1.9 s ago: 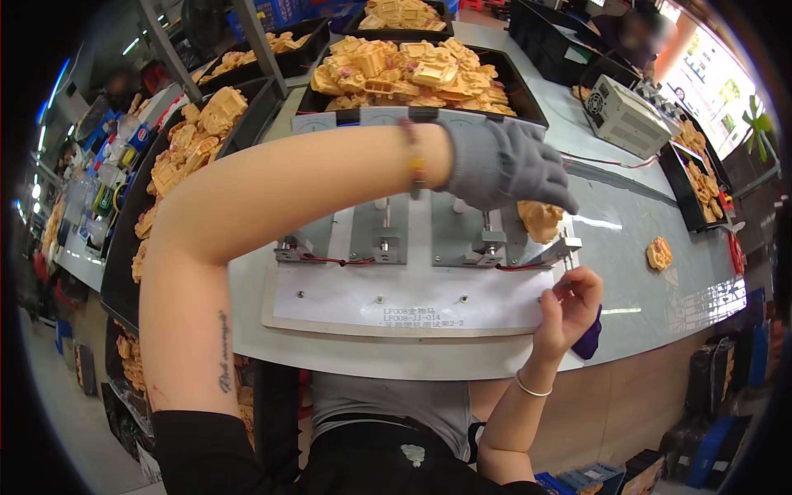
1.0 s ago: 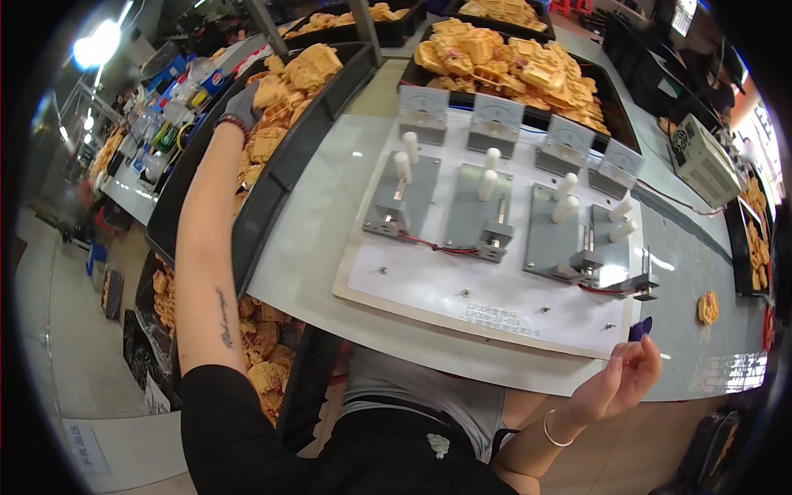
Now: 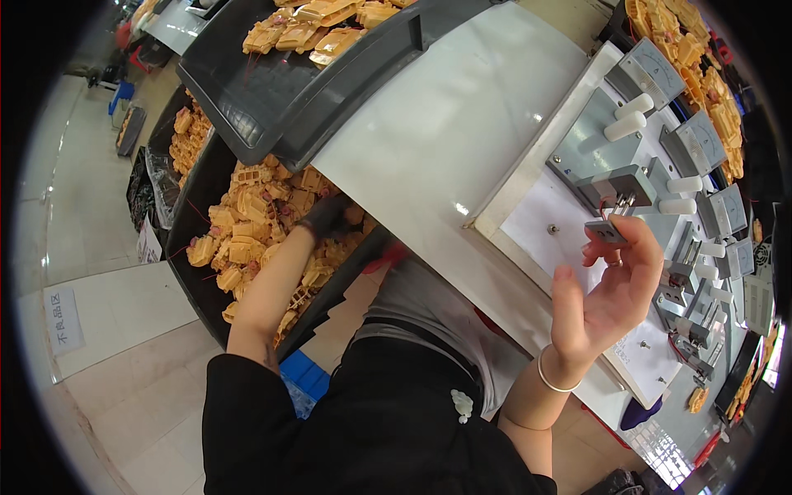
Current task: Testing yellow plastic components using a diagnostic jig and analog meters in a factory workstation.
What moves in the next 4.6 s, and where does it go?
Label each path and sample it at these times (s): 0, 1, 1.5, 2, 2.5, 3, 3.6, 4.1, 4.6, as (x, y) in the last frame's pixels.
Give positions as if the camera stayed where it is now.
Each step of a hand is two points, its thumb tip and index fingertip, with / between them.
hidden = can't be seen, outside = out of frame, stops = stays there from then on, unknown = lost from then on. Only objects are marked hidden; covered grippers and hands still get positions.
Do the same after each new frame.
yellow plastic gearbox with red wire: hidden (368, 259) (644, 136) (643, 76) (617, 112) (634, 122) stops
yellow plastic gearbox with red wire: hidden hidden hidden hidden hidden hidden (271, 235) (363, 256) (558, 296)
left hand: (356, 204)/(359, 206) (271, 204)/(352, 217) (684, 159)/(663, 116) (636, 115)/(631, 95) (634, 143)/(642, 115) (329, 202)/(327, 205) (262, 240)/(280, 211) (292, 224)/(411, 234) (554, 271)/(562, 173)
right hand: (565, 276)/(613, 221) (559, 267)/(587, 207) (549, 262)/(581, 200) (544, 262)/(579, 203) (550, 273)/(600, 199) (626, 302)/(676, 277) (621, 322)/(664, 295) (618, 322)/(662, 289) (608, 327)/(648, 288)

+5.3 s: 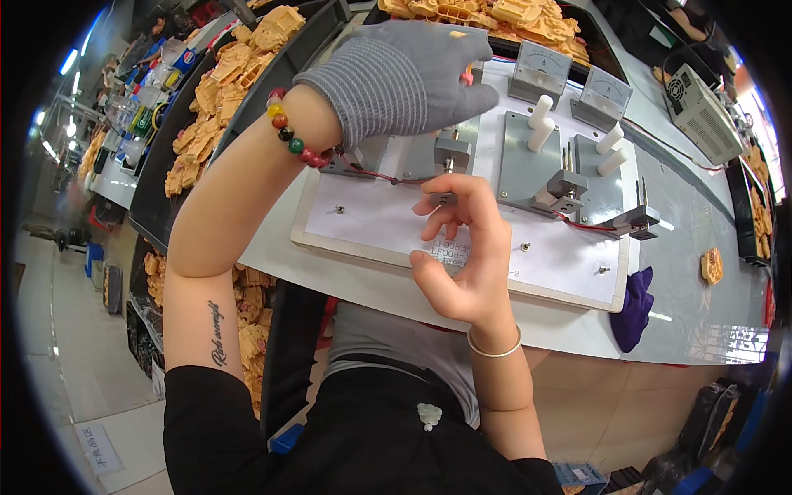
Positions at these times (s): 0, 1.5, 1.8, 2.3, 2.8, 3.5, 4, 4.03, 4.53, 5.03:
yellow plastic gearbox with red wire: (463, 64) (446, 101) stops
yellow plastic gearbox with red wire: hidden (236, 326) (242, 307) (520, 87) (545, 106) (544, 133) stops
left hand: (492, 88)/(465, 62) (241, 342)/(229, 322) (225, 320)/(214, 286) (555, 15)/outside (559, 96)/(544, 88) (267, 365)/(286, 350) (198, 316)/(236, 313) (195, 313)/(234, 311) (155, 268)/(204, 279) (163, 240)/(176, 243)
right hand: (423, 257)/(432, 191) (568, 257)/(604, 215) (564, 258)/(595, 211) (536, 259)/(565, 201) (532, 264)/(553, 213) (601, 251)/(647, 224) (599, 260)/(622, 246) (599, 263)/(623, 248) (598, 269)/(628, 242) (602, 278)/(626, 255)

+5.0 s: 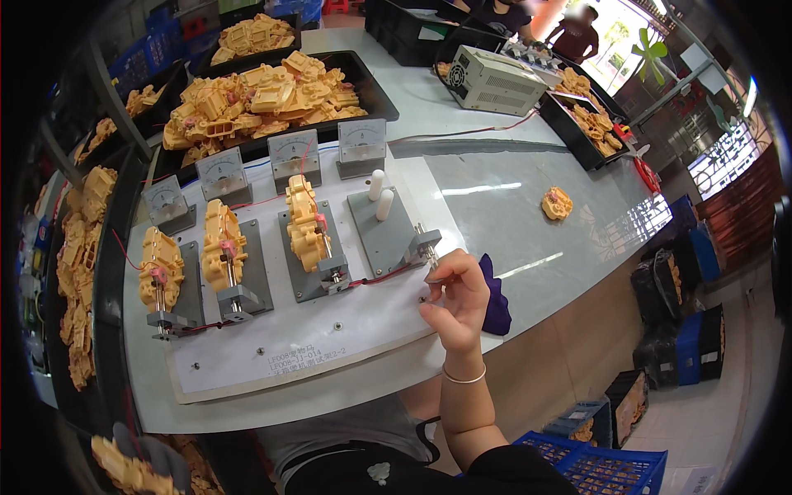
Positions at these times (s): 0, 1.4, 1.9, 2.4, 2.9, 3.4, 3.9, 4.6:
yellow plastic gearbox with red wire: (130, 468) (228, 290) (247, 254) (384, 183) (397, 214) (393, 204) stops
left hand: (100, 434)/(111, 435) (219, 296)/(211, 238) (200, 225)/(235, 211) (414, 159)/(378, 158) (419, 212)/(405, 197) (299, 405)/(279, 395) (211, 356)/(203, 364) (204, 352)/(200, 374)
right hand: (426, 306)/(438, 275) (421, 301)/(430, 267) (417, 297)/(428, 264) (414, 298)/(422, 268) (418, 295)/(428, 267) (418, 290)/(427, 290) (425, 290)/(437, 302) (430, 288)/(446, 306)

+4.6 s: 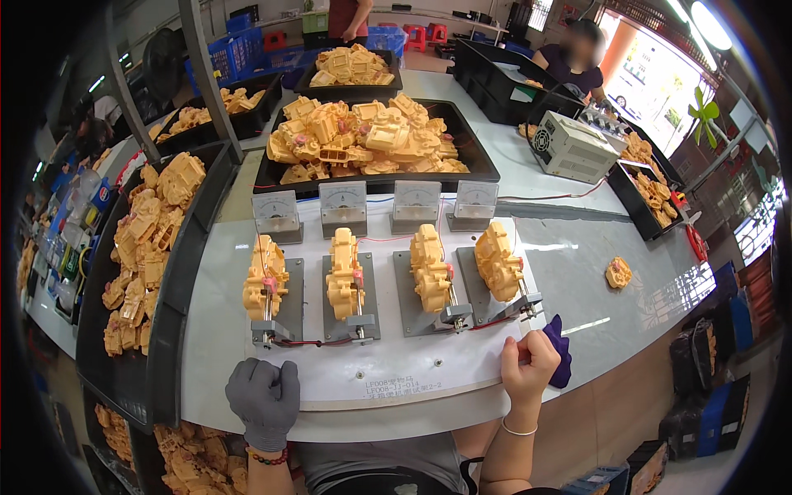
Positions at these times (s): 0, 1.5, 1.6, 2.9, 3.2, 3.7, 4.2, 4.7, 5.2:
left hand: (282, 364)/(273, 384) (368, 376)/(357, 377) (368, 376)/(358, 377) (366, 378)/(359, 375) (367, 375)/(359, 374) (366, 374)/(357, 375) (362, 368)/(352, 367) (357, 380)/(349, 379) (374, 399)/(368, 396)
right hand: (511, 338)/(523, 356) (605, 267)/(608, 252) (596, 280)/(599, 272) (518, 349)/(521, 349) (485, 364)/(488, 358) (442, 362)/(448, 360) (441, 357)/(446, 352) (435, 367)/(442, 364) (436, 388)/(441, 377)

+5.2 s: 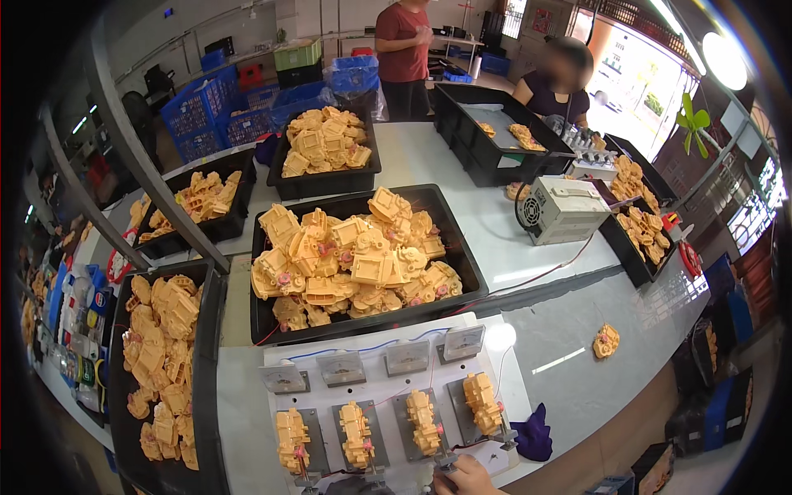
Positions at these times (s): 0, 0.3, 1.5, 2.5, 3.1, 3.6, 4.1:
left hand: outside/(385, 494) (385, 492)/(378, 490) (326, 491)/(322, 486) (319, 433)/(314, 427) outside/(341, 489) (325, 486)/(317, 484) (316, 488)/(309, 486)
right hand: (437, 481)/(440, 473) (434, 478)/(438, 474) (462, 485)/(460, 493) (460, 455)/(454, 462) (512, 466)/(509, 472) (492, 452)/(497, 448) (496, 445)/(498, 444)

